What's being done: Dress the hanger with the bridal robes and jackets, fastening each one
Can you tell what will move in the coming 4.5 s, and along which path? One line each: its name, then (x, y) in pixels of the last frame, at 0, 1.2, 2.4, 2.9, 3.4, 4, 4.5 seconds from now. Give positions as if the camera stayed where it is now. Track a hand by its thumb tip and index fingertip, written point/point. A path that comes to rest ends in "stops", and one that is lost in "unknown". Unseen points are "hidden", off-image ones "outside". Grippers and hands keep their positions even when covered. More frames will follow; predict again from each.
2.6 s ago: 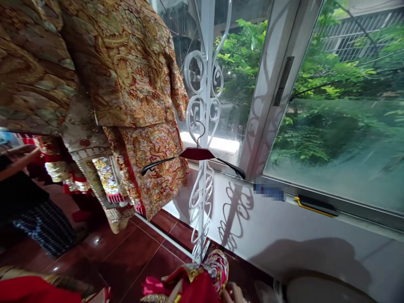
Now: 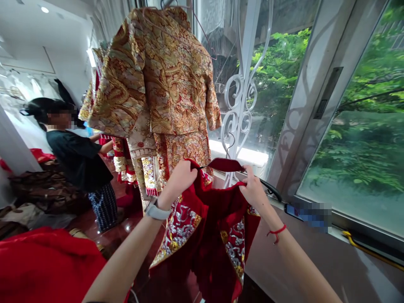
red embroidered bridal skirt: (208, 231) (224, 242) (240, 236) (225, 232) (216, 229) (229, 239) (221, 230)
left hand: (192, 170)/(193, 174) (205, 176)/(205, 174) (202, 175)/(202, 174) (205, 175)/(206, 173) (202, 176)/(202, 174) (205, 179)/(205, 175) (201, 175)/(202, 172)
right hand: (244, 186)/(239, 170) (277, 209)/(292, 185) (292, 154)/(282, 155) (280, 187)/(279, 177) (282, 176)/(278, 181) (293, 195)/(291, 201) (255, 201)/(259, 184)

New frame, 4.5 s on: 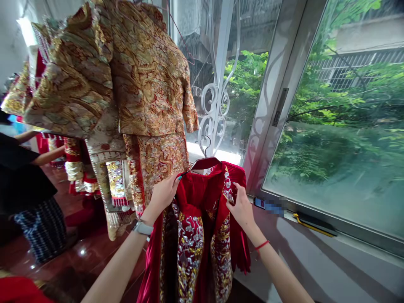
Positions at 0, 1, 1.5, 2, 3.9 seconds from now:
left hand: (178, 179)/(179, 176) (178, 186)/(173, 174) (191, 227)/(190, 219) (166, 267)/(164, 255) (188, 281)/(191, 271)
right hand: (229, 199)/(233, 184) (241, 207)/(239, 196) (194, 252)/(196, 248) unknown

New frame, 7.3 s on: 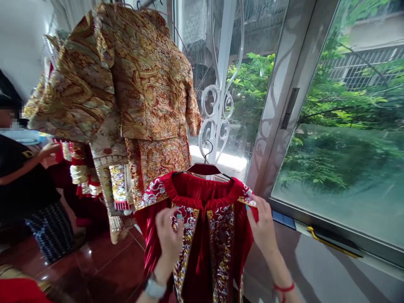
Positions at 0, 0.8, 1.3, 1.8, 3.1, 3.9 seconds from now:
red embroidered bridal skirt: (199, 236) (189, 254) (187, 277) (192, 285) (196, 262) (196, 266)
left hand: (179, 212)/(177, 203) (205, 275)/(204, 291) unknown
right hand: (248, 206)/(244, 195) (201, 222)/(193, 231) (200, 191)/(203, 192) (194, 207)/(200, 205) unknown

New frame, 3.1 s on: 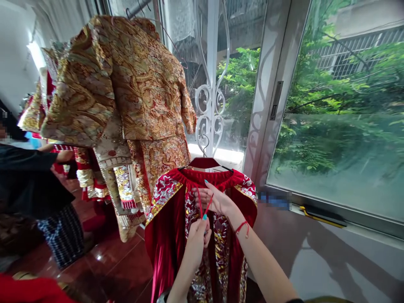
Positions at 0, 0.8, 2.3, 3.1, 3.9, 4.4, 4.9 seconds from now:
red embroidered bridal skirt: (202, 236) (203, 240) (199, 242) (198, 236) (205, 231) (197, 227) (195, 233)
left hand: (209, 218)/(206, 234) (209, 217)/(201, 231) (159, 175)/(159, 168) (136, 207)/(132, 204) (191, 192)/(197, 192) (189, 183)/(180, 190) (185, 185)/(176, 195)

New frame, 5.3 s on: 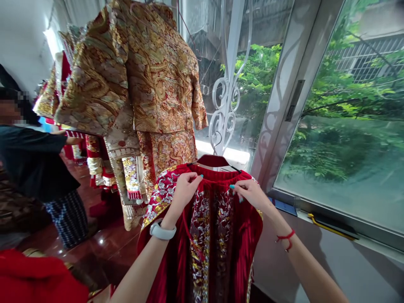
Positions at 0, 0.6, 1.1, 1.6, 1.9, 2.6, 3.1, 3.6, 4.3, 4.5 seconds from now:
red embroidered bridal skirt: (203, 236) (206, 226) (208, 226) (206, 235) (207, 237) (208, 226) stops
left hand: (202, 178)/(191, 187) (210, 199)/(208, 200) (212, 188)/(212, 191) (208, 185)/(205, 192) (212, 184)/(203, 193) (201, 183)/(198, 188) (210, 185)/(213, 178) (215, 180)/(223, 179) (212, 177)/(216, 179) (204, 176)/(211, 179)
right hand: (230, 187)/(236, 198) (221, 191)/(216, 195) (223, 190)/(220, 194) (219, 191)/(222, 198) (219, 189)/(227, 197) (231, 189)/(231, 192) (228, 175)/(224, 176) (213, 178)/(212, 183) (218, 179)/(213, 182) (226, 177)/(221, 182)

